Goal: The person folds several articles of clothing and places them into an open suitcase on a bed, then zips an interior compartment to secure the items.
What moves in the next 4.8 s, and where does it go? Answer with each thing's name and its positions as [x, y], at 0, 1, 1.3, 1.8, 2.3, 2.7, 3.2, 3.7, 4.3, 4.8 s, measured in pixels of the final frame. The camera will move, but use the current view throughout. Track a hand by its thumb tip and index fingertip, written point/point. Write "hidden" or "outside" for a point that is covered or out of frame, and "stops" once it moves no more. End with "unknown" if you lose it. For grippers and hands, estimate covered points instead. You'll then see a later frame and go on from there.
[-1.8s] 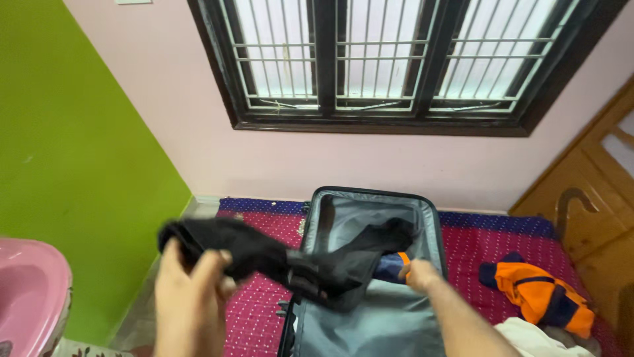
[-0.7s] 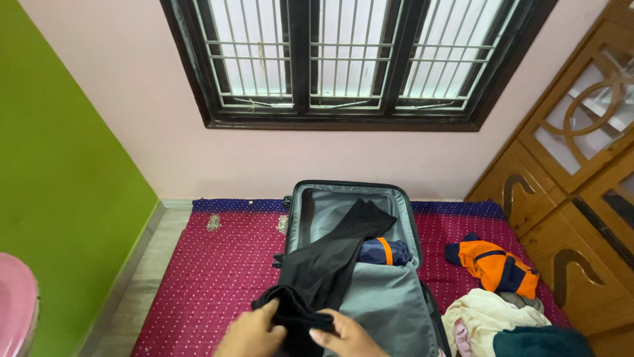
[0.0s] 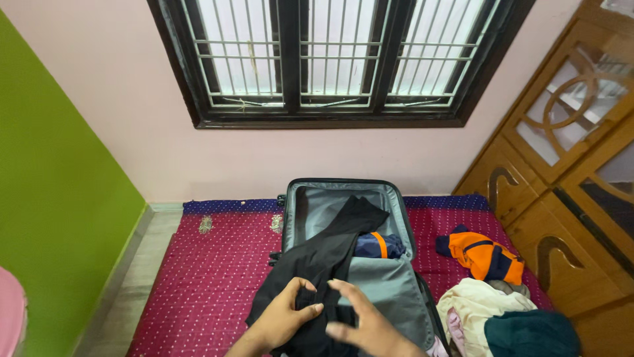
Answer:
black pants: [312, 278] [318, 283] [318, 283] [337, 286] [345, 291] [338, 292] [352, 296] [352, 298] [363, 308] [355, 311]
left hand: [319, 309]/[311, 294] [319, 350]/[318, 339] [305, 335]/[310, 337] [339, 356]/[352, 311] [335, 347]/[342, 331] [324, 330]/[324, 334] [332, 354]/[342, 307] [337, 354]/[341, 329] outside/[354, 315] [325, 332]/[332, 330]
right hand: [332, 329]/[332, 286] outside/[323, 327] [340, 351]/[322, 316] [385, 350]/[365, 325] [379, 341]/[367, 323] outside/[343, 316] [378, 353]/[362, 342] outside/[363, 323] [393, 341]/[375, 328] [404, 348]/[379, 314]

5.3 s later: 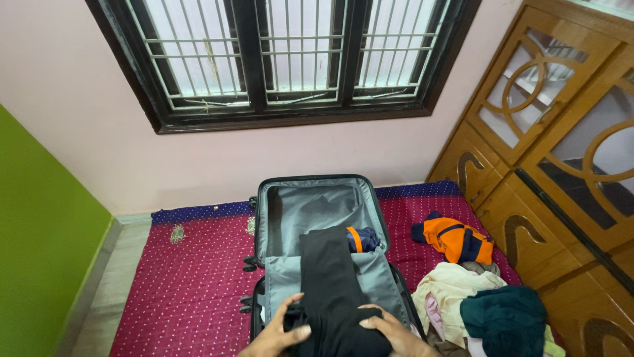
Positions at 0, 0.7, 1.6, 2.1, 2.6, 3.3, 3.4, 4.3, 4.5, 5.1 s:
black pants: [334, 309] [333, 309] [334, 313] [336, 309] [331, 306] [329, 293] [329, 293] [334, 302] [328, 299] [321, 298]
left hand: [305, 327]/[305, 299] [305, 316]/[303, 308] [309, 323]/[310, 320] [321, 337]/[307, 289] [307, 301]/[293, 285] [309, 296]/[292, 264] [306, 290]/[292, 269] [314, 304]/[297, 261] [307, 287]/[294, 262] [292, 289]/[289, 268]
right hand: [368, 337]/[359, 313] [360, 327]/[355, 299] [364, 340]/[356, 300] [367, 305]/[359, 306] [361, 322]/[364, 276] [361, 282]/[360, 270] [360, 288]/[364, 258] [366, 270]/[355, 266] [370, 265]/[350, 261] [349, 279]/[348, 265]

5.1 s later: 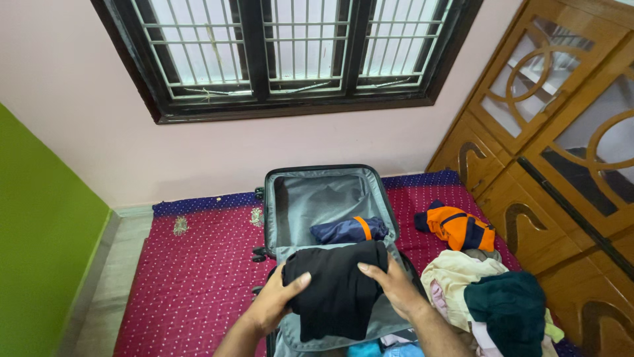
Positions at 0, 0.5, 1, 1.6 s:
black pants: [335, 285] [319, 283] [313, 286] [311, 284]
left hand: [308, 276]/[302, 256] [296, 273]/[291, 251] [279, 266]/[283, 257] [288, 282]/[284, 259]
right hand: [363, 266]/[360, 252] [352, 264]/[355, 235] [338, 286]/[339, 253] [346, 271]/[340, 247]

